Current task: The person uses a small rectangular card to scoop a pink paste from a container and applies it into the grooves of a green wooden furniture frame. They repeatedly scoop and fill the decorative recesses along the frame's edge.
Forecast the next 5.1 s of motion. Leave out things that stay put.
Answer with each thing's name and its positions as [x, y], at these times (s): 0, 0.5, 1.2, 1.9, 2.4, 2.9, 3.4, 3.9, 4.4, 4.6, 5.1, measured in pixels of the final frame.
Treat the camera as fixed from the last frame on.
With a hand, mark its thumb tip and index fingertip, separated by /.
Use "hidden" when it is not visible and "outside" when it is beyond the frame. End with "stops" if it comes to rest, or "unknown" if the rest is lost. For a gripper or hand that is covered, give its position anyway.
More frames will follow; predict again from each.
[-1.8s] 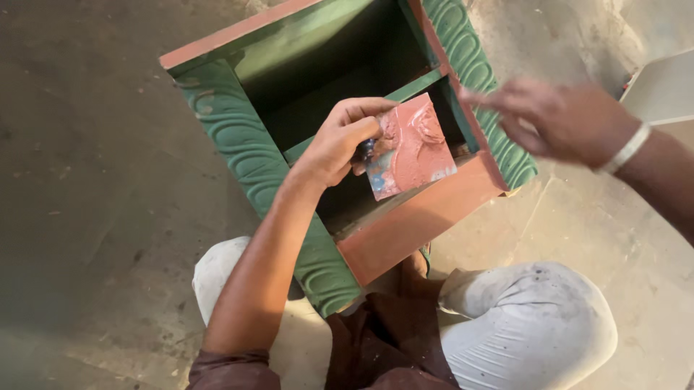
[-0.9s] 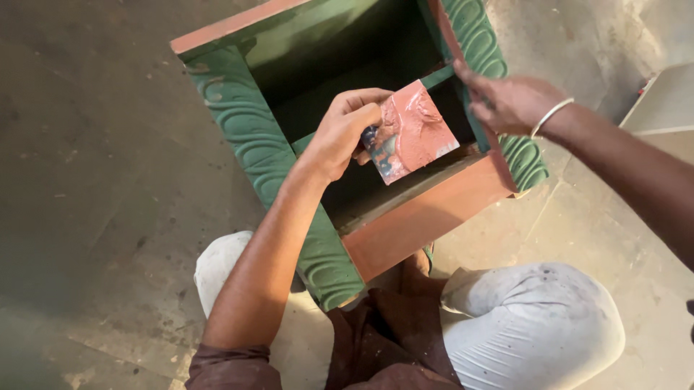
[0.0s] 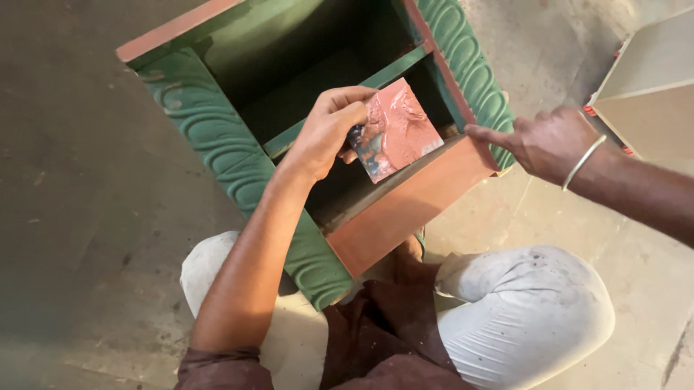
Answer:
rectangular scraper card with pink paste: [395, 130] [401, 135] [409, 156] [380, 161] [232, 51] outside outside outside outside outside [306, 90]
left hand: [367, 114]/[391, 106] [375, 116]/[400, 108] [384, 130]/[404, 118] [351, 138]/[361, 146] [198, 80]/[207, 54] outside outside outside [176, 2]/[181, 7] [177, 4]/[182, 6] [273, 63]/[290, 35]
right hand: [514, 143]/[469, 127] [477, 135]/[454, 130] [482, 160]/[453, 131] [408, 224]/[367, 164] [322, 61]/[302, 38] [208, 71]/[216, 51] [204, 45]/[217, 20] [204, 12]/outside [242, 49]/[248, 45] [246, 82]/[263, 77] [369, 94]/outside

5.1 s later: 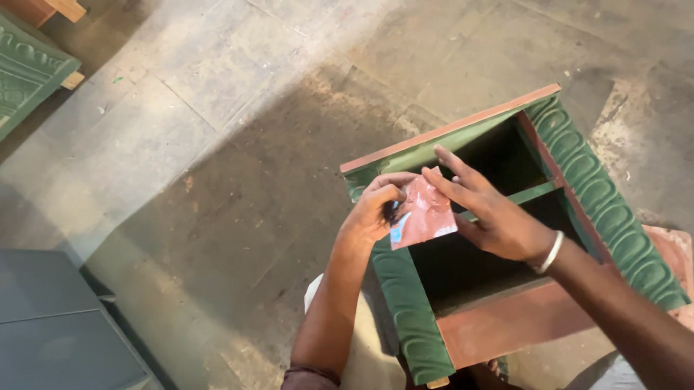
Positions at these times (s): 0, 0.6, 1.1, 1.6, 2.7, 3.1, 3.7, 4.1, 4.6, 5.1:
rectangular scraper card with pink paste: [422, 211] [424, 198] [408, 160] [402, 149] [419, 157] [422, 158] [422, 163] [422, 162] [419, 159] [448, 205]
left hand: [401, 193]/[416, 177] [406, 186]/[409, 194] [386, 152]/[394, 153] [379, 150]/[389, 137] [392, 147]/[392, 155] [393, 143]/[397, 152] [395, 148]/[399, 160] [394, 148]/[399, 156] [390, 150]/[393, 157] [420, 185]/[439, 172]
right hand: [457, 223]/[424, 172] [469, 224]/[429, 197] [421, 202]/[414, 194] [402, 216]/[415, 209] [451, 246]/[432, 220] [434, 233]/[420, 204] [442, 259]/[427, 232] [444, 241]/[422, 216] [443, 234]/[416, 214] [494, 200]/[470, 167]

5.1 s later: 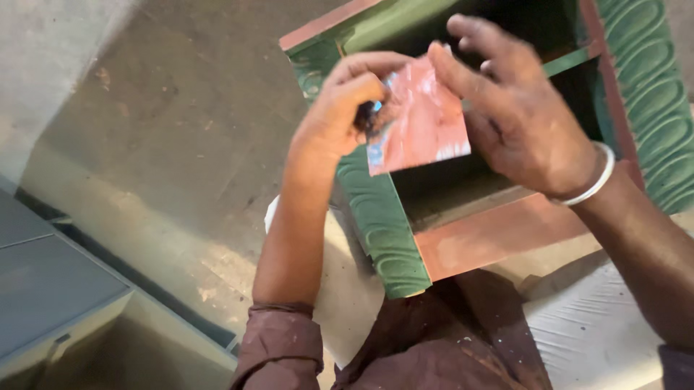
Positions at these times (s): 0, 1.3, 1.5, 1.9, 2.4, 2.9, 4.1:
rectangular scraper card with pink paste: [418, 115] [451, 74] [451, 85] [436, 91] [426, 91] [429, 98] [483, 180]
left hand: [379, 88]/[406, 65] [411, 52]/[415, 63] [403, 64]/[414, 70] [391, 72]/[405, 70] [388, 65]/[395, 82] [395, 62]/[400, 85] [450, 143]/[480, 138]
right hand: [477, 110]/[442, 60] [423, 190]/[405, 170] [416, 181]/[401, 158] [414, 183]/[411, 163] [405, 250]/[417, 237] [389, 245]/[407, 191] [543, 189]/[544, 135]

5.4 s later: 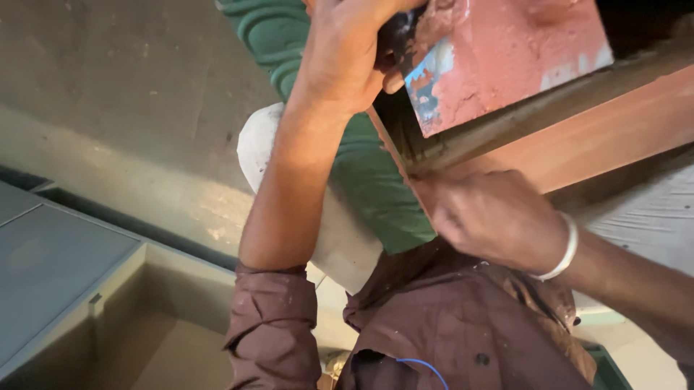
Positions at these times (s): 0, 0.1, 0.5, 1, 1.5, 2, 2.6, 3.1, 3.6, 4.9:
rectangular scraper card with pink paste: [497, 49] [499, 45] [493, 46] [480, 104] outside outside outside outside outside [328, 12]
left hand: outside/[419, 19] outside/[417, 16] outside/[396, 15] [425, 48]/[456, 29] outside outside outside outside outside [271, 10]/outside
right hand: [441, 212]/[433, 191] [434, 219]/[419, 184] [439, 229]/[424, 187] [556, 121]/[536, 80] outside [329, 53]/[344, 32] outside outside [350, 11]/outside outside

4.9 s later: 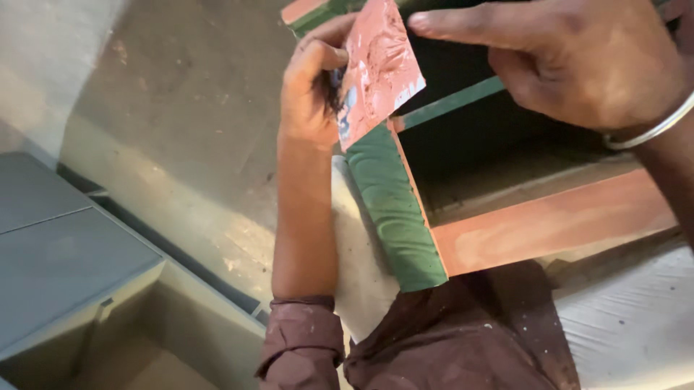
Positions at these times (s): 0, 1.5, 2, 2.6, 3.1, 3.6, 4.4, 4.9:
rectangular scraper card with pink paste: [377, 71] [329, 28] [358, 56] [342, 37] [352, 31] [354, 33] [382, 46] [408, 59]
left hand: [336, 65]/[373, 31] [292, 29]/outside [316, 38]/[341, 3] [304, 22]/[313, 4] [307, 12]/[308, 20] [309, 15]/[306, 22] [327, 13]/[319, 21] [360, 22]/[362, 45]
right hand: [511, 39]/[437, 18] [403, 48]/[375, 15] [427, 63]/[389, 31] [409, 52]/[377, 24] [396, 100]/[371, 53] [402, 105]/[393, 69] [463, 143]/[451, 100] [504, 94]/[448, 73]

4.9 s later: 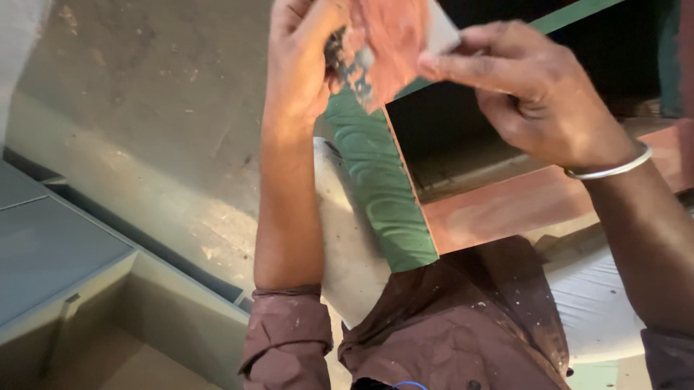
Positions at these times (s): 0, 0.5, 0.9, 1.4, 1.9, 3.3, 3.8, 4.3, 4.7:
rectangular scraper card with pink paste: [390, 46] [372, 28] [375, 28] [381, 30] [391, 52] [347, 52] [357, 51] [358, 74] [356, 33]
left hand: [340, 4]/[342, 29] outside/[321, 12] outside/[325, 12] outside/[335, 17] [329, 9]/[331, 18] [287, 23]/[282, 24] [298, 20]/[300, 21] [311, 48]/[327, 25] [295, 13]/[309, 26]
right hand: [487, 85]/[433, 60] [412, 123]/[386, 88] [427, 124]/[400, 76] [435, 114]/[405, 68] [469, 82]/[443, 48] [391, 90]/[377, 90] [385, 78]/[357, 74] unknown

